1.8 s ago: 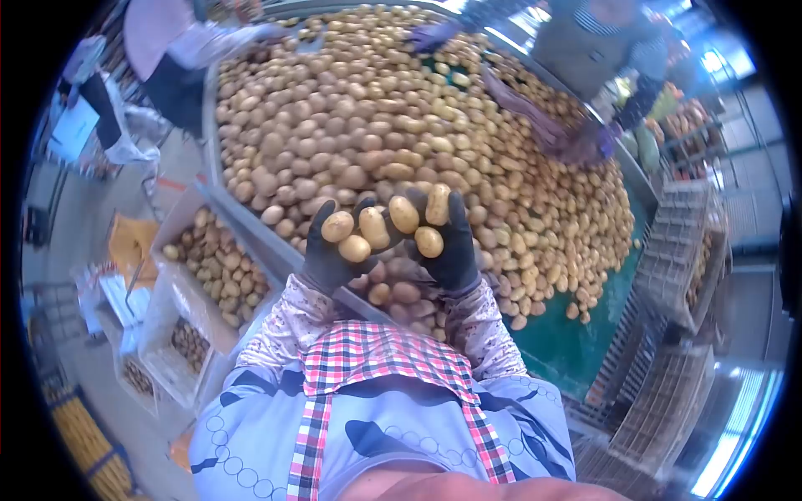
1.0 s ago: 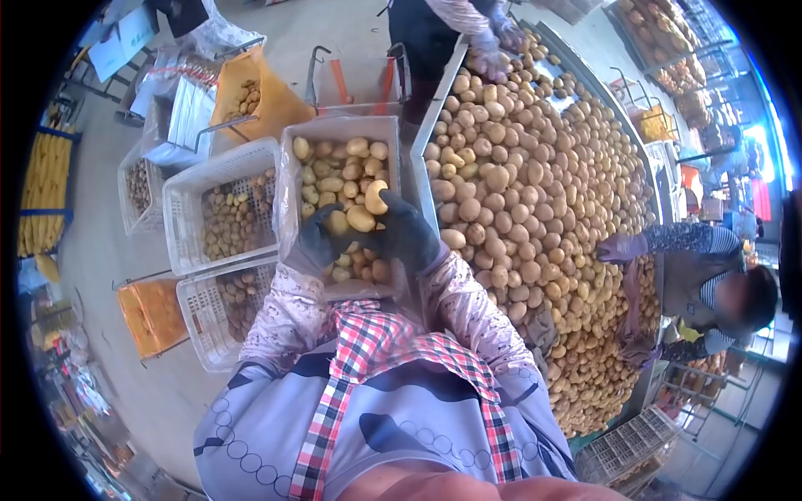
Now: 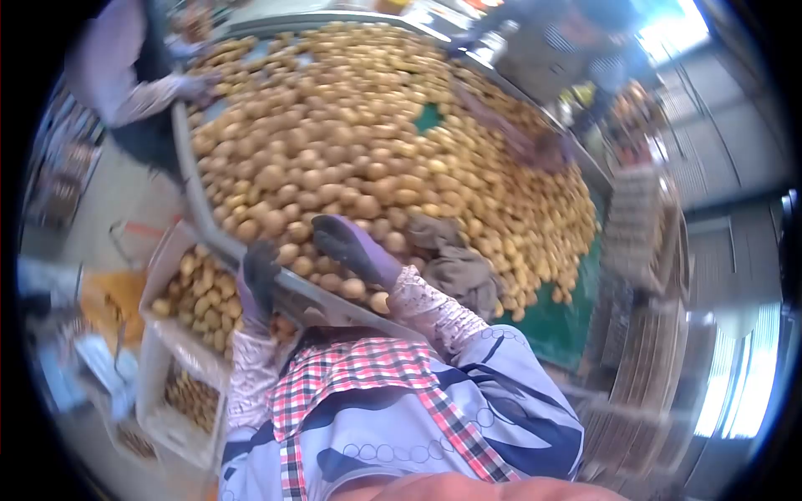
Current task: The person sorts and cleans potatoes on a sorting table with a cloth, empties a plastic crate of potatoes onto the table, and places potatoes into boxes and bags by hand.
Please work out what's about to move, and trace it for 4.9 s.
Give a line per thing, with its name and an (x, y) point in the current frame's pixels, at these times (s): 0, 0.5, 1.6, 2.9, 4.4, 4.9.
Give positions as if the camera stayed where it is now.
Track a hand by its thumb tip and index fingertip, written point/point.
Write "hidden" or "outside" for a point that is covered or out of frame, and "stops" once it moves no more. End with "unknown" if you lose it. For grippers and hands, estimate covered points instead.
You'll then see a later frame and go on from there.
gray-brown cloth: (454, 266) (448, 257) (477, 222) (463, 259) (453, 250) (453, 250)
left hand: (266, 261)/(263, 244) (427, 284)/(414, 247) (409, 213)/(391, 179) (405, 298)/(396, 261) (411, 199)/(406, 176) (431, 208)/(426, 182)
right hand: (319, 243)/(318, 228) (435, 285)/(451, 257) (499, 223)/(498, 218) (477, 292)/(477, 270) (502, 168)/(500, 161) (475, 154)/(470, 151)

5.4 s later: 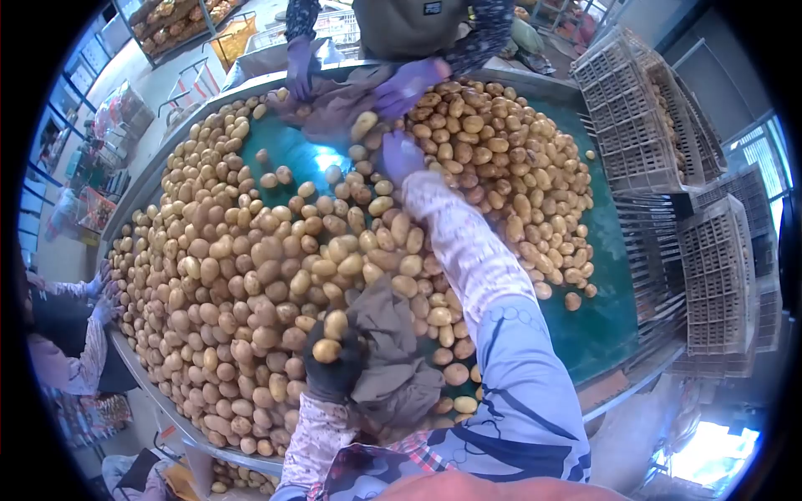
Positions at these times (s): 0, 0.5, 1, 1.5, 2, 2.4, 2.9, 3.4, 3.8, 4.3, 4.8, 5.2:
gray-brown cloth: (391, 359) (391, 359) (391, 359) (391, 359) (391, 359) (391, 359) (391, 359) (394, 366) (472, 401) (454, 324) (392, 371) (392, 371)
handful of three potatoes: (331, 338) (327, 343) (367, 375) (377, 425) (356, 487) outside hidden hidden hidden hidden hidden hidden
pair of yellow potatoes: hidden hidden hidden hidden (506, 277) (426, 386) outside hidden hidden hidden hidden hidden
left hand: (352, 331)/(351, 318) (330, 334)/(329, 320) (351, 362)/(364, 351) (377, 424)/(370, 399) (341, 484)/(337, 469) outside (301, 488)/(289, 486) outside (457, 448)/(453, 425) (440, 357)/(435, 333) (370, 413)/(357, 403) (452, 373)/(452, 356)
right hand: (375, 160)/(383, 143) (365, 201)/(366, 188) (533, 179)/(539, 168) (500, 238)/(498, 210) (493, 276)/(490, 255) (451, 283)/(440, 254) outside (393, 352)/(394, 325) (499, 407)/(501, 397) (489, 287)/(498, 263) (523, 258)/(516, 254) (528, 253)/(536, 239)

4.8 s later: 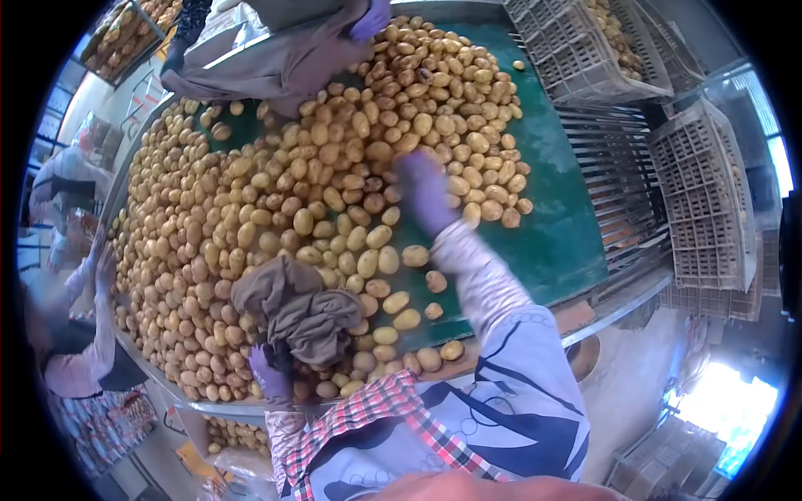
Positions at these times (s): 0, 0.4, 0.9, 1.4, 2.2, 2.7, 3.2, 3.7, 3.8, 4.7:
handful of yellow potatoes: hidden hidden (347, 301) (354, 331) (339, 320) (339, 333) (360, 326) (356, 330) (355, 332) (352, 342)
left hand: (282, 343)/(273, 335) (307, 292)/(311, 276) (353, 292)/(352, 289) (359, 318)/(363, 319) (345, 307)/(354, 297) (348, 321)/(360, 321) (371, 324)/(368, 313) (368, 313)/(367, 314) (368, 314)/(367, 314) (349, 315)/(361, 322)
right hand: (403, 173)/(396, 170) (437, 171)/(447, 156) (353, 156)/(364, 131) (352, 182)/(351, 167) (464, 229)/(452, 227) (394, 161)/(400, 144) (464, 96)/(474, 83) (379, 170)/(380, 142) (372, 180)/(372, 147) (390, 120)/(401, 112)

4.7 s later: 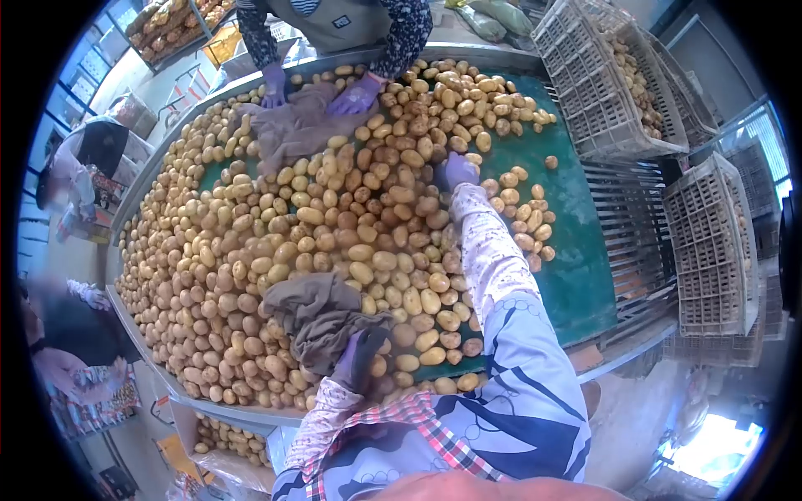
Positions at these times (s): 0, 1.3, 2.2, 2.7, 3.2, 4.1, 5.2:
gray-brown cloth: (318, 318) (318, 318) (318, 318) (318, 318) (318, 318) (313, 345) (322, 174)
handful of yellow potatoes: (378, 363) (303, 419) (343, 487) (249, 465) (247, 455) hidden hidden
left hand: (380, 337)/(389, 346) (310, 409)/(301, 383) (337, 495)/(332, 484) (241, 476)/(240, 462) (233, 454)/(237, 447) (283, 383)/(249, 358) (306, 203)/(296, 178)
right hand: (435, 159)/(445, 153) (306, 398)/(298, 372) (250, 458)/(247, 457) (241, 443)/(243, 438) (228, 470)/(222, 462) (327, 354)/(336, 334) (329, 181)/(331, 157)

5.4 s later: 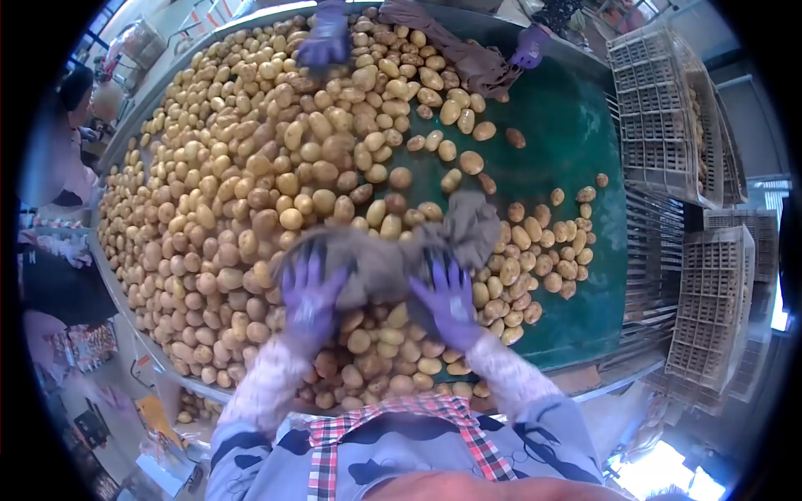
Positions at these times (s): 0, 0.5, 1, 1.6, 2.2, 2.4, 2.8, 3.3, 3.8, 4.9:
gray-brown cloth: (382, 261) (350, 132) (332, 202) (362, 259) (337, 145) (349, 263) (345, 226) (370, 271) (462, 163) (410, 194)
left hand: (341, 289)/(348, 259) (335, 160)/(320, 121) (307, 222)/(314, 187) (326, 286)/(338, 269) (309, 171)/(315, 149) (316, 285)/(323, 267) (304, 240)/(318, 201) (329, 304)/(338, 280) (386, 124)/(381, 73) (357, 246)/(349, 227)
right hand: (419, 300)/(408, 275) (374, 121)/(375, 96) (358, 206)/(342, 183) (408, 272)/(391, 254) (363, 134)/(353, 109) (397, 267)/(388, 242) (388, 212)/(372, 183) (393, 268)/(378, 246) (510, 99)/(540, 63) (406, 211)/(404, 181)

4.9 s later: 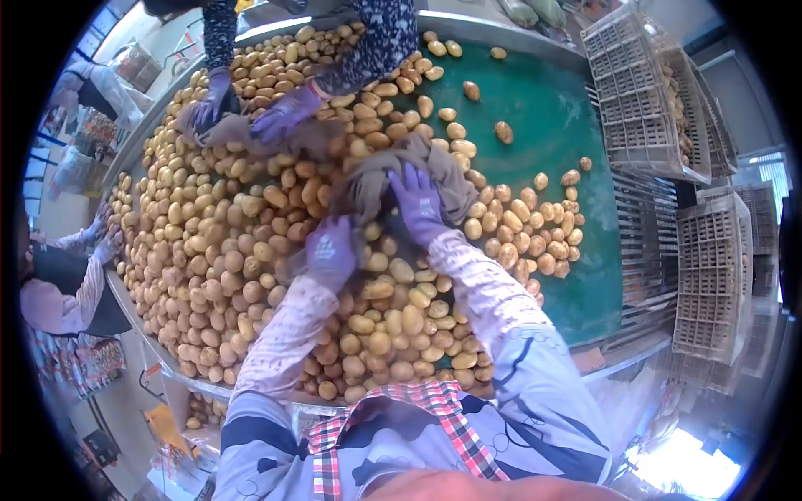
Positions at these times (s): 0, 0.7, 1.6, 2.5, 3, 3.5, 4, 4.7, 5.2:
gray-brown cloth: (395, 182) (382, 267) (382, 267) (326, 284) (290, 283) (290, 283) (290, 283) (365, 260) (353, 204)
handful of oval yellow potatoes: hidden hidden (345, 293) (232, 325) (196, 212) (219, 185) (275, 269) (258, 303) (298, 286)
oblong yellow potato: hidden hidden hidden hidden hidden (380, 288) (305, 245) (271, 310) (309, 298)
left hand: (351, 237)/(343, 220) (340, 279)/(341, 245) (342, 279)/(355, 254) (236, 313)/(235, 301) (204, 199)/(208, 200) (229, 180)/(226, 182) (251, 259)/(269, 238) (268, 296)/(278, 277) (311, 271)/(285, 252)
right hand: (397, 203)/(392, 175) (395, 139)/(391, 121) (370, 233)/(367, 216) (352, 288)/(337, 262) (292, 218)/(293, 204) (376, 294)/(377, 267) (299, 254)/(296, 221) (365, 314)/(375, 272) (334, 205)/(322, 190)

